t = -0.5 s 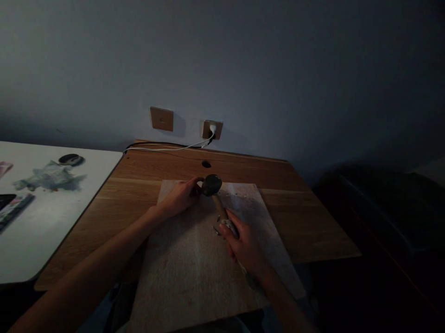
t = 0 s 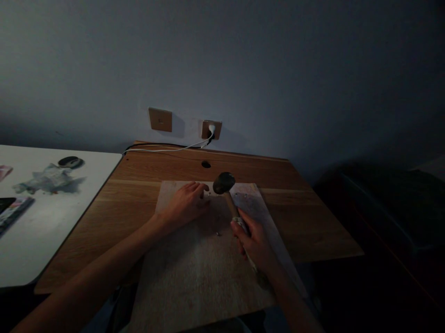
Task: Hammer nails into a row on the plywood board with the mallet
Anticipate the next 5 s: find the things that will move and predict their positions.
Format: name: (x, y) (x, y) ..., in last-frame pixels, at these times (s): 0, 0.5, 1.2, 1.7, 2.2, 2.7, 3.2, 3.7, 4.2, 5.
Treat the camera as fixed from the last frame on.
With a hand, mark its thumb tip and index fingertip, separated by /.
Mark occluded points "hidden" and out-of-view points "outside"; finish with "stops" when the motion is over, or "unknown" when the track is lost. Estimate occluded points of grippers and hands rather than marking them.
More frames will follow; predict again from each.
black mallet with pale wooden handle: (236, 216) (244, 217) (232, 217) (217, 218) (221, 217) (239, 216) (222, 217) (210, 215) (207, 218) (247, 252)
small metal nail: (218, 234) (218, 234) (218, 234) hidden hidden hidden (185, 192) stops
left hand: (204, 204)/(208, 194) (204, 205)/(208, 207) (188, 195)/(196, 194) (186, 196)/(195, 180) (191, 199)/(194, 186) (213, 230)/(215, 235) (181, 195)/(186, 194) (179, 196)/(187, 184) (179, 196)/(185, 181) (182, 197)/(188, 184)
right hand: (230, 220)/(226, 211) (239, 221)/(235, 212) (227, 222)/(221, 214) (212, 224)/(207, 212) (216, 224)/(213, 210) (233, 220)/(229, 210) (217, 223)/(211, 214) (204, 222)/(199, 212) (200, 225)/(197, 214) (243, 241)/(239, 237)

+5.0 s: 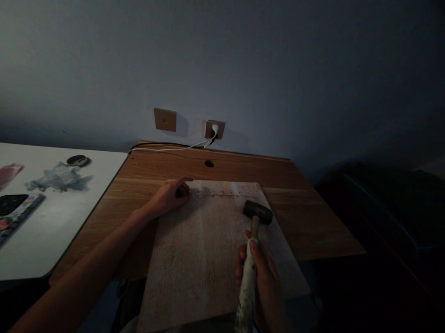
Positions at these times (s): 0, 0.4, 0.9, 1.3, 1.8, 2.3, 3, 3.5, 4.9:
black mallet with pale wooden handle: (252, 249) (217, 239) stops
plywood board: (217, 246) (217, 246) (247, 229) (295, 212) (283, 213) (210, 244) stops
small metal nail: (191, 191) (191, 191) (191, 191) (191, 191) (191, 191) (191, 191) (181, 192) hidden hidden
left hand: (188, 196)/(193, 183) (176, 208)/(176, 190) (204, 230)/(209, 209) (262, 237)/(266, 222) (257, 247)/(258, 237) (155, 227)/(165, 221) (183, 192)/(188, 192) (184, 190)/(186, 193) (197, 193)/(195, 196)
right hand: (249, 238)/(244, 235) (261, 261)/(255, 250) (307, 245)/(306, 234) (350, 238)/(349, 234) (345, 238)/(344, 236) (301, 238)/(294, 233) (235, 190)/(229, 193) (224, 189)/(219, 192) (207, 192)/(201, 195)

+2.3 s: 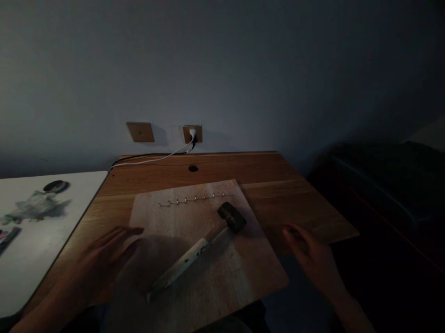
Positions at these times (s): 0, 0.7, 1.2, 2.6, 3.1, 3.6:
left hand: (132, 244)/(145, 236) (164, 202)/(171, 202) (166, 200)/(168, 203) (179, 201)/(178, 204) (163, 212)/(170, 212) (183, 220)/(185, 201)
right hand: (285, 232)/(281, 227) (218, 192)/(213, 196) (207, 193)/(203, 196) (189, 198)/(184, 202) (189, 205)/(183, 207) (230, 222)/(228, 204)

